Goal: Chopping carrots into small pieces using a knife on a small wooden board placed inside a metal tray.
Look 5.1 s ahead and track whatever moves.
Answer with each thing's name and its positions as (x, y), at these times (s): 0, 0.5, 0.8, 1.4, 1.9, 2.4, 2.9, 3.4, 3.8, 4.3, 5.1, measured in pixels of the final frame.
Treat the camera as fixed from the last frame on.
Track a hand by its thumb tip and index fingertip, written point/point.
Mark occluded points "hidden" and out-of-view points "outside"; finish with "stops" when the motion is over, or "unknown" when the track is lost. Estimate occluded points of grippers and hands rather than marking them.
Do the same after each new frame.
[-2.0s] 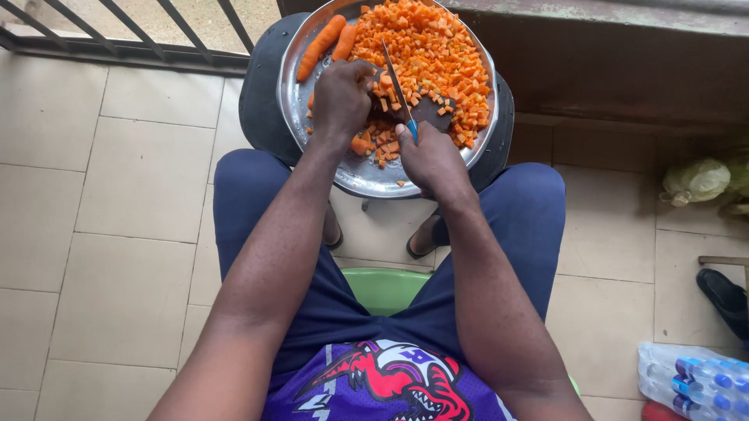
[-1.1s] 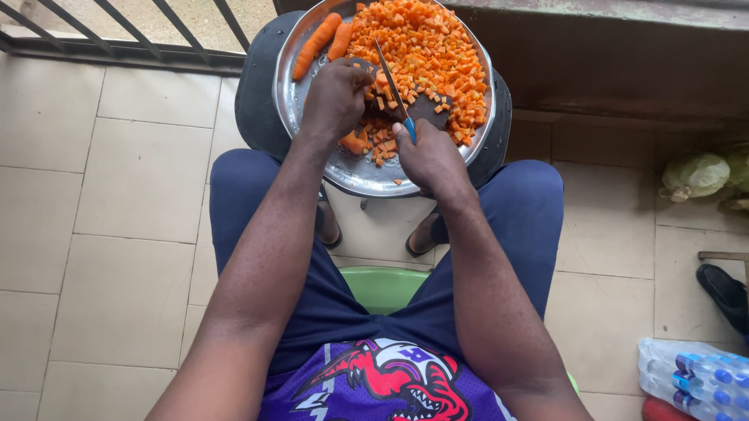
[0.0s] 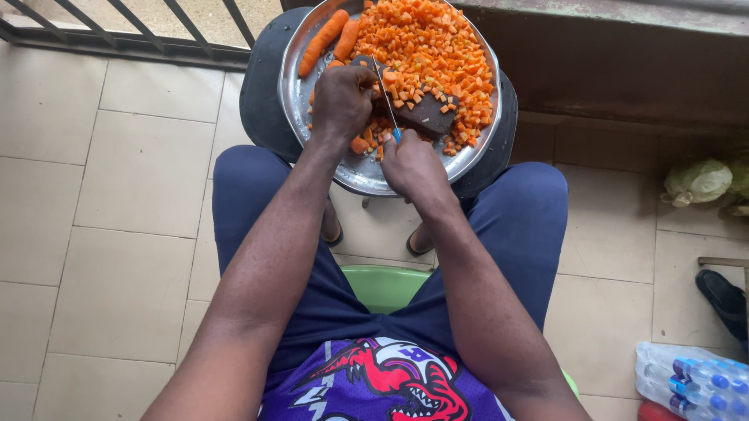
knife with blue handle: (387, 102) (388, 102) (387, 102) (392, 100) (385, 103) (378, 103) (411, 92) (410, 91) (390, 111) (390, 108) (380, 100)
bunch of carrot strips: (377, 82) (378, 84) (376, 83) (372, 82) (366, 83) (366, 86) (392, 78) (385, 78) (366, 71) (380, 87) (373, 86)
left hand: (373, 87)/(377, 77) (369, 90)/(377, 85) (368, 88)/(377, 87) (366, 87)/(365, 74) (364, 84)/(367, 79) (362, 81)/(367, 78) (383, 78)/(390, 71) (377, 72)/(383, 69) (359, 66)/(360, 62) (372, 88)/(379, 88) (364, 88)/(371, 84)
right hand: (387, 131)/(402, 149) (394, 137)/(410, 152) (392, 136)/(409, 150) (395, 128)/(408, 151) (388, 134)/(402, 156) (379, 132)/(397, 143) (407, 123)/(417, 147) (408, 122)/(419, 144) (391, 138)/(406, 158) (394, 142)/(411, 154) (380, 132)/(395, 146)

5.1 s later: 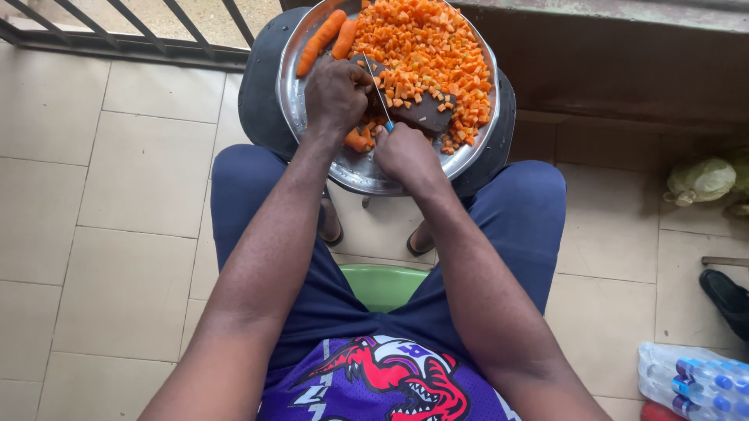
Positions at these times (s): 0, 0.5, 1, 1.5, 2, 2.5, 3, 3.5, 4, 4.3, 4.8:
knife with blue handle: (379, 96) (397, 92) (397, 91) (399, 91) (395, 98) (401, 98) (401, 98) (396, 101) (395, 98) (389, 104) (419, 85)
bunch of carrot strips: (372, 82) (378, 79) (380, 79) (370, 82) (374, 81) (379, 81) (378, 83) (380, 86) (380, 87) (379, 88) (392, 86)
left hand: (363, 84)/(370, 80) (377, 79)/(362, 77) (368, 81)/(376, 72) (355, 82)/(360, 80) (374, 81)/(369, 77) (377, 82)/(377, 72) (371, 83)/(381, 76) (379, 84)/(382, 72) (376, 79)/(380, 75) (372, 80)/(377, 72) (393, 91)/(390, 75)
right hand: (379, 127)/(394, 142) (397, 121)/(407, 149) (398, 120)/(409, 146) (400, 122)/(411, 141) (396, 127)/(409, 150) (403, 128)/(418, 149) (403, 130)/(418, 148) (402, 136)/(421, 148) (400, 128)/(415, 145) (392, 136)/(410, 146) (417, 117)/(429, 143)

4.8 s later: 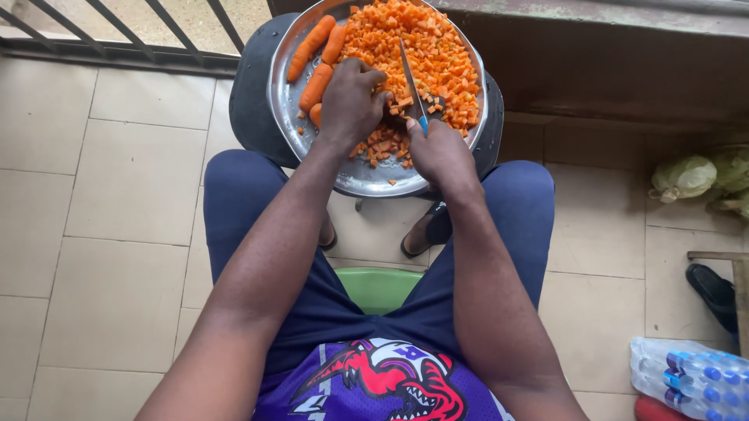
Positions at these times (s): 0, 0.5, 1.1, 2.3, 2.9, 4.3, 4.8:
knife with blue handle: (413, 88) (405, 96) (387, 103) (381, 106) (372, 99) (383, 92) (387, 101)
bunch of carrot strips: (386, 89) (388, 91) (378, 90) (364, 87) (362, 87) hidden hidden
left hand: (387, 94)/(384, 79) (387, 90)/(386, 83) (374, 88)/(371, 85) (357, 81)/(367, 71) (357, 81)/(360, 77) (375, 86)/(375, 86) (374, 80)/(370, 80)
right hand: (411, 119)/(423, 145) (405, 127)/(416, 150) (385, 132)/(397, 154) (377, 127)/(389, 148) (375, 131)/(392, 141) (386, 125)/(403, 136) (387, 134)/(403, 146)

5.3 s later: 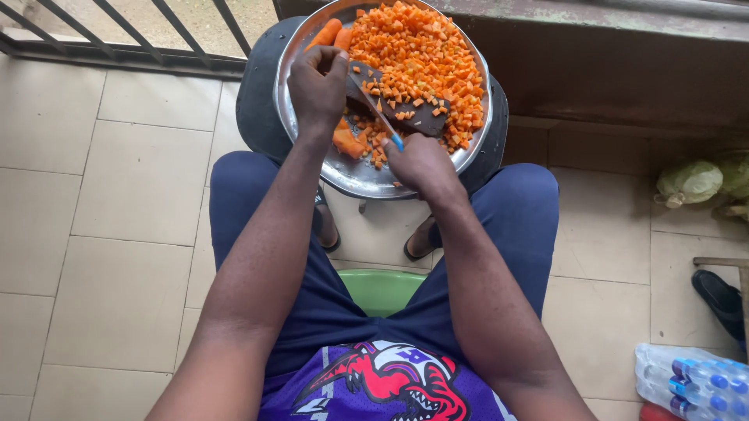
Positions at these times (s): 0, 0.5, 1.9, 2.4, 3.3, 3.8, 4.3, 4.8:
knife with blue handle: (377, 111) (406, 106) (412, 80) (421, 82) (413, 89) (410, 90) (417, 80) (412, 66)
thick carrot piece: (321, 90) (321, 90) (321, 90) (321, 90) (321, 90) (332, 76) (332, 42) (365, 65)
left hand: (342, 53)/(343, 56) (365, 67)/(363, 68) (400, 96)/(396, 104) (387, 69)/(382, 65) (324, 30)/(326, 25) (339, 85)/(322, 67) (333, 55)/(333, 24) (356, 52)/(350, 28)
right hand: (383, 140)/(402, 166) (409, 132)/(427, 153) (428, 111)/(431, 140) (432, 112)/(439, 143) (420, 113)/(436, 136) (418, 116)/(433, 138) (422, 107)/(432, 128) (415, 101)/(418, 124)

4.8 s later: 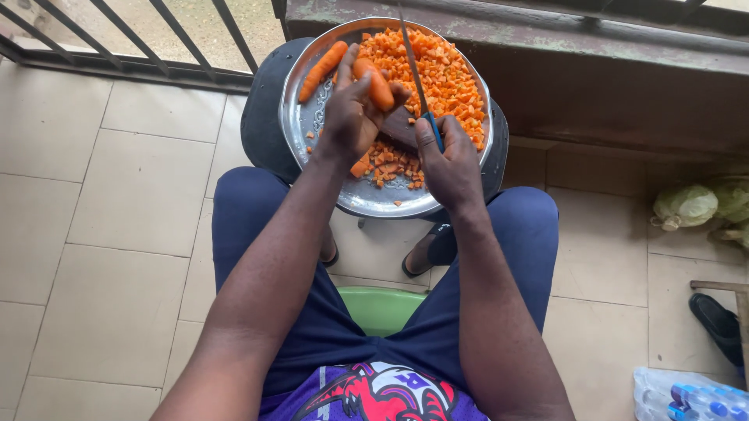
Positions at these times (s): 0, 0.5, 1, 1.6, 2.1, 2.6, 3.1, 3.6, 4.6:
knife with blue handle: (419, 87) (369, 109) (371, 120) (373, 125) (374, 128) (378, 127) (381, 96) (378, 97) (384, 129)
thick carrot piece: (373, 84) (358, 107) (360, 109) (363, 113) (361, 114) (370, 112) (378, 100) (378, 107) (379, 109)
left hand: (364, 71)/(359, 48) (355, 82)/(368, 82) (356, 86)/(365, 87) (353, 93)/(365, 90) (356, 92)/(365, 92) (357, 83)/(372, 87) (363, 67)/(383, 74) (342, 54)/(381, 88) (341, 54)/(383, 89)
right hand: (421, 121)/(423, 143) (375, 150)/(386, 160) (382, 151)/(391, 166) (373, 154)/(389, 162) (372, 153)/(386, 162) (375, 147)/(390, 156) (386, 132)/(397, 141) stops

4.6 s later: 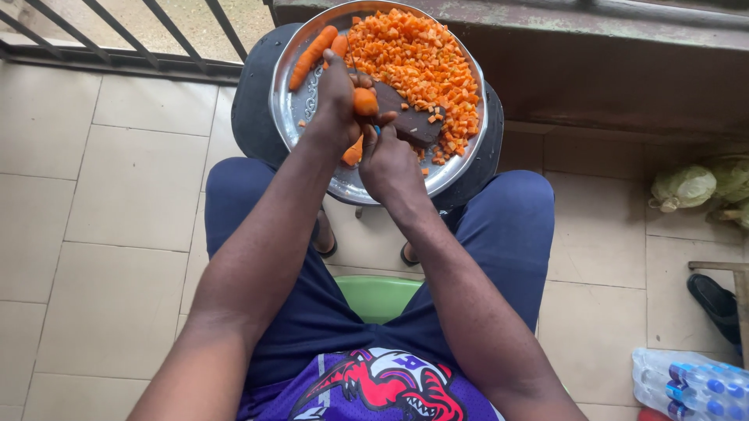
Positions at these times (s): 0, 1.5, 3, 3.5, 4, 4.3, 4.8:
thick carrot piece: (364, 102) (343, 91) (351, 101) (355, 105) (356, 109) stops
left hand: (323, 47)/(367, 81) (297, 43)/(337, 65) (299, 34)/(353, 79) (303, 32)/(351, 78) (302, 42)/(356, 84) stops
right hand: (367, 128)/(381, 135) (363, 142)/(377, 155) (357, 144)/(374, 156) stops

